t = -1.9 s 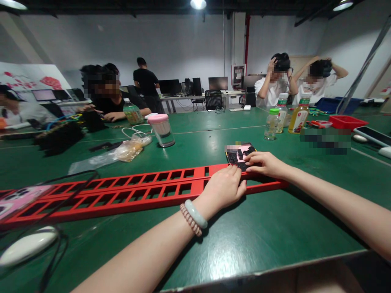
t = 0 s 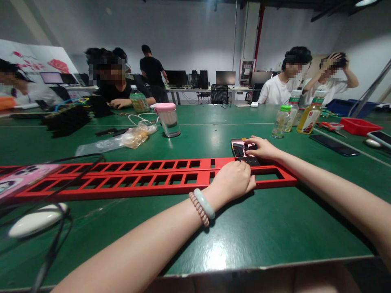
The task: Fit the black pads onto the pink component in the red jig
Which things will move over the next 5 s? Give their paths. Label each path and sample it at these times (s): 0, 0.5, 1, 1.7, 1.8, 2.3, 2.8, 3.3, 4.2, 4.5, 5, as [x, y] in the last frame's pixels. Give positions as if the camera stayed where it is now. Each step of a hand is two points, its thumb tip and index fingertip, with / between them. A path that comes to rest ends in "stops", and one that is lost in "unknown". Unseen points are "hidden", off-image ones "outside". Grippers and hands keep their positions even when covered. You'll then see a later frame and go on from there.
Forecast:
right hand: [248, 153]/[243, 143] [259, 156]/[258, 140] [264, 162]/[259, 145] [264, 166]/[257, 150] [264, 166]/[257, 150] [264, 166]/[257, 155] [264, 166]/[259, 160] [264, 166]/[259, 163] [263, 156]/[254, 150] [250, 148]/[236, 142] [246, 148]/[234, 146]

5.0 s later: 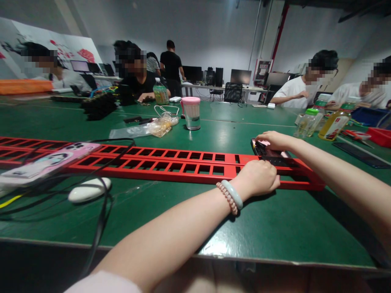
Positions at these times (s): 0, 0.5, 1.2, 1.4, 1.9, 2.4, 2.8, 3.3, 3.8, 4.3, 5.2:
small black pad: [278, 141] [278, 138] [282, 157] [280, 158] [273, 165] [272, 166] [272, 167] stops
left hand: [281, 180]/[271, 175] [281, 178]/[271, 173] [277, 175]/[274, 167] [274, 175]/[275, 167] [273, 176]/[273, 170] [273, 176]/[272, 170] [273, 176]/[272, 171] [274, 176]/[271, 171] [274, 176]/[273, 170] stops
right hand: [268, 145]/[254, 142] [278, 148]/[277, 134] [282, 166]/[286, 155] [282, 168]/[284, 156] [278, 173]/[274, 159] [278, 174]/[272, 160] [278, 175]/[273, 163] [278, 175]/[272, 163] [279, 175]/[273, 167] [279, 174]/[275, 170] [275, 183]/[274, 171]

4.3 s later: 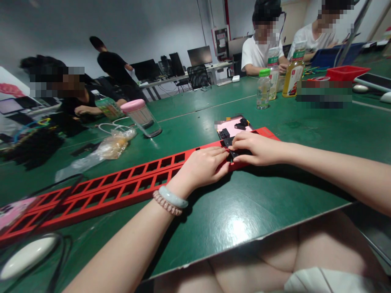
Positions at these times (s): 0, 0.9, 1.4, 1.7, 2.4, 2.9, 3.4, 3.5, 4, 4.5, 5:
small black pad: [224, 134] [224, 134] [224, 134] [223, 133] [224, 128] [238, 129] [239, 142] [239, 142] [239, 149] [239, 152] [239, 152]
left hand: [230, 166]/[232, 158] [230, 165]/[231, 156] [227, 168]/[226, 163] [227, 169]/[227, 163] [226, 168]/[227, 163] [227, 166]/[226, 162] [228, 166]/[230, 156] [228, 166]/[232, 153] [230, 170]/[238, 158] stops
right hand: [235, 162]/[232, 157] [232, 174]/[233, 158] [229, 136]/[221, 131] [224, 137]/[216, 130] [228, 131]/[219, 126] [242, 140]/[239, 127] [239, 151]/[234, 142] [239, 152]/[236, 144] [241, 157]/[232, 144] [241, 159]/[230, 147] [243, 160]/[233, 147]

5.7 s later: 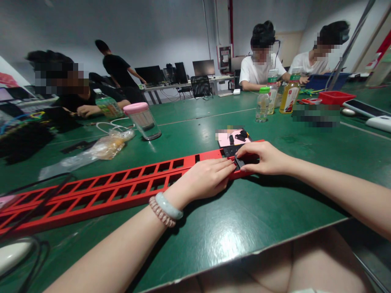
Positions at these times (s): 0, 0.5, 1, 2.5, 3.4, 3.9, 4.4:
right hand: [243, 171]/[239, 161] [243, 170]/[238, 161] [242, 170]/[238, 161] [243, 171]/[239, 168] [238, 173]/[237, 171] [247, 141]/[240, 135] [247, 141]/[239, 133]

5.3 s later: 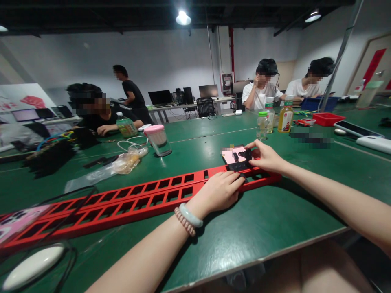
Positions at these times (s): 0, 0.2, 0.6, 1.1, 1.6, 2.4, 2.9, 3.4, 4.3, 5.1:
small black pad: [248, 154] [250, 158] [251, 167] [250, 169] [250, 171] [249, 172] stops
right hand: [252, 161]/[248, 150] [254, 167]/[250, 156] [253, 174]/[245, 163] [250, 179]/[246, 167] [250, 181]/[246, 171] [250, 181]/[244, 171] [249, 182]/[243, 171] [249, 182]/[244, 173] [251, 186]/[243, 175] [249, 182]/[245, 175]

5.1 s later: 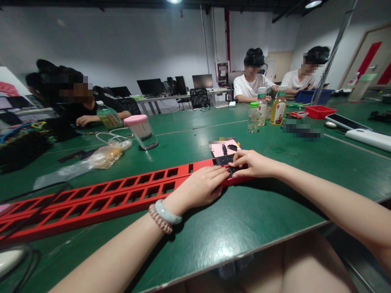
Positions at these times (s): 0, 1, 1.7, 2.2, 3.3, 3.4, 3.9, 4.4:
small black pad: [224, 150] [224, 150] [224, 150] [224, 150] [224, 150] [224, 150] [231, 145] [240, 159]
left hand: [223, 188]/[232, 177] [223, 188]/[231, 176] [228, 188]/[231, 179] [227, 191]/[231, 180] [229, 196]/[239, 182] [230, 196]/[239, 181] [230, 194]/[239, 179] [229, 192]/[238, 178]
right hand: [234, 179]/[230, 172] [234, 185]/[235, 175] [232, 188]/[227, 175] [234, 153]/[229, 146] [224, 156]/[222, 151] [224, 156]/[222, 151] [233, 151]/[227, 141] [245, 167]/[237, 156]

